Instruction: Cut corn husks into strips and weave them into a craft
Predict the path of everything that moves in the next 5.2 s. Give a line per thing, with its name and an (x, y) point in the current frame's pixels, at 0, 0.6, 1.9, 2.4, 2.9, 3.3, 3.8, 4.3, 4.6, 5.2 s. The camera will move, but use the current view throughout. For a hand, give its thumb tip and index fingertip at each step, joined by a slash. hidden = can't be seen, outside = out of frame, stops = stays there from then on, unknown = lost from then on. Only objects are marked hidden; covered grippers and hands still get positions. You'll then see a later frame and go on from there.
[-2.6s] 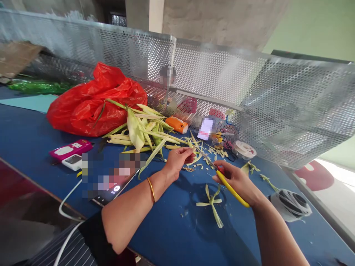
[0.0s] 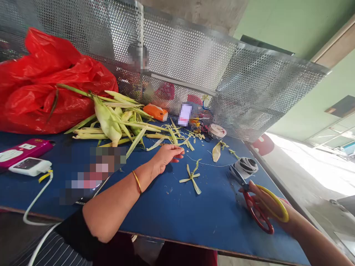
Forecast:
scissors with red and yellow handles: (253, 194) (241, 184) (235, 187) stops
cross-shaped corn husk craft: (191, 177) (191, 177) (194, 153) (198, 153) (194, 155) (193, 155) (194, 156) (198, 156) stops
thin thread: (199, 162) (197, 162) (184, 141) hidden hidden hidden hidden hidden hidden hidden
left hand: (186, 149)/(183, 151) (183, 148)/(183, 152) (181, 142)/(182, 145) (188, 146)/(188, 149) (193, 156)/(193, 158) (192, 155)/(193, 158) (195, 157)/(194, 160) (194, 156)/(193, 156) (197, 157)/(195, 158) (201, 159)/(199, 161)
right hand: (246, 183)/(241, 190) (229, 172)/(235, 186) (197, 152)/(198, 152) (200, 154)/(201, 154) (197, 156)/(198, 152) (197, 155)/(197, 151) (195, 156)/(196, 159) (200, 154)/(200, 159) (199, 154)/(199, 159) (198, 155)/(197, 158)

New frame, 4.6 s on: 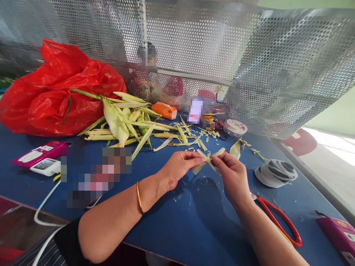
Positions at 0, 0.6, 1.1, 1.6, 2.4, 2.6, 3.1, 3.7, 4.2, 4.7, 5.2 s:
cross-shaped corn husk craft: (208, 160) (208, 162) (201, 163) (201, 165) (207, 163) (207, 162) (205, 163) (204, 162) (205, 162) (204, 161) (202, 161)
left hand: (208, 160)/(207, 161) (214, 162)/(211, 165) (207, 162)/(207, 165) (209, 160)/(209, 165) (207, 167)/(203, 151) (209, 166)/(207, 157) (210, 162)/(211, 161) (209, 164)/(213, 160) (211, 164)/(213, 162) (206, 159)/(210, 160) (205, 159)/(207, 160)
right hand: (212, 156)/(212, 162) (210, 157)/(209, 160) (205, 163)/(201, 161) (207, 162)/(206, 167) (209, 160)/(208, 160) (212, 160)/(209, 158) (212, 158)/(212, 154) (209, 160)/(208, 161) (207, 161)/(207, 164) (209, 159)/(208, 157) (205, 167)/(199, 169)

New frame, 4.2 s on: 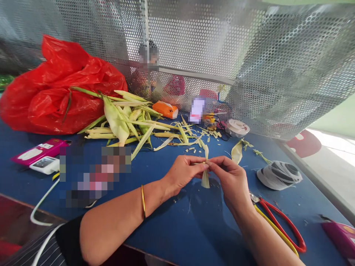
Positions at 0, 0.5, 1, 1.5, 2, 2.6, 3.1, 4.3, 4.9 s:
left hand: (212, 165)/(215, 163) (208, 160)/(211, 161) (206, 160)/(208, 161) (208, 167)/(212, 168) (212, 169)/(211, 164) (212, 163)/(204, 161) (212, 164)/(205, 163) (210, 166)/(205, 166) (210, 167)/(207, 168)
right hand: (208, 162)/(208, 164) (210, 160)/(209, 158) (206, 168)/(200, 170) (206, 163)/(209, 166) (212, 158)/(215, 157) (210, 160)/(213, 158) (209, 162)/(213, 156) (208, 161)/(212, 152) (207, 161)/(206, 165)

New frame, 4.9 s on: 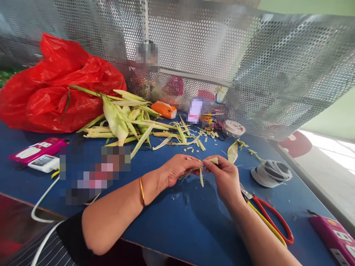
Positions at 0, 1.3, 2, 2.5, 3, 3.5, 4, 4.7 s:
cross-shaped corn husk craft: (202, 165) (193, 151) (196, 158) (194, 163) (201, 173) (196, 154) (195, 160) (200, 165)
left hand: (207, 165)/(204, 166) (196, 150)/(195, 153) (202, 157)/(198, 159) (203, 160)/(198, 163) (210, 175)/(206, 178) (201, 151)/(197, 153) (202, 157)/(199, 158) (202, 167)/(207, 165)
right hand: (204, 160)/(204, 163) (205, 149)/(208, 155) (200, 158)/(200, 162) (202, 159)/(196, 163) (201, 162)/(205, 169) (198, 156)/(200, 164) (203, 156)/(198, 160) (203, 156)/(204, 164)

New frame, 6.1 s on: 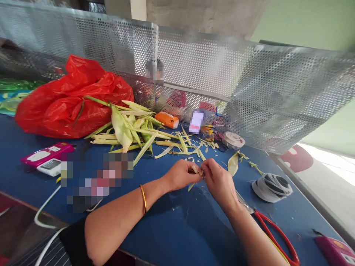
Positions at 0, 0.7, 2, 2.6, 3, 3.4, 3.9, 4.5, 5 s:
cross-shaped corn husk craft: (197, 175) (201, 171) (203, 183) (193, 162) (191, 160) (202, 179) (200, 173) (192, 166) (193, 166)
thin thread: hidden hidden hidden (195, 168) (199, 170) (202, 172) hidden hidden (199, 168)
left hand: (201, 178)/(201, 181) (202, 170)/(203, 171) (209, 187)/(202, 178) (194, 160)/(195, 161) (192, 159)/(192, 161) (204, 184)/(200, 178) (203, 174)/(205, 172) (195, 166)/(196, 169) (194, 167)/(196, 169)
right hand: (204, 166)/(201, 170) (198, 168)/(201, 175) (204, 161)/(206, 170) (194, 171)/(199, 179) (199, 171)/(197, 177) (205, 164)/(205, 171) (196, 174)/(200, 180) (201, 164)/(200, 171) (201, 163)/(202, 169)

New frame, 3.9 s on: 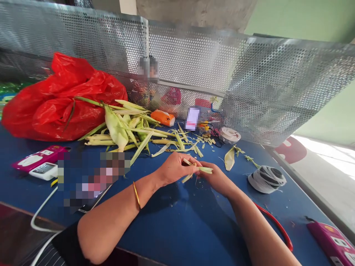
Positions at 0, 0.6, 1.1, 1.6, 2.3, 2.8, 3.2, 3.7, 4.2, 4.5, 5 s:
cross-shaped corn husk craft: (196, 169) (189, 162) (189, 163) (194, 169) (184, 194) (177, 192) (179, 195) (176, 199) (177, 195) (178, 196) (178, 192)
thin thread: hidden hidden (195, 164) hidden hidden hidden hidden (182, 186) (182, 179) stops
left hand: (199, 169)/(201, 168) (192, 162)/(192, 165) (191, 163)/(193, 165) (188, 170)/(189, 172) (180, 192)/(182, 195) (177, 182)/(174, 186) (185, 184)/(177, 189) (183, 195)/(183, 193) (184, 187)/(184, 186) (184, 185)/(183, 183) (184, 180)/(181, 178)
right hand: (192, 170)/(197, 176) (197, 160)/(195, 167) (197, 159)/(198, 164) (196, 166)/(194, 167) (187, 185)/(183, 190) (185, 185)/(181, 191) (186, 183)/(178, 184) (181, 185)/(182, 185) (187, 180)/(185, 178) (184, 184)/(184, 188) (183, 181)/(186, 187)

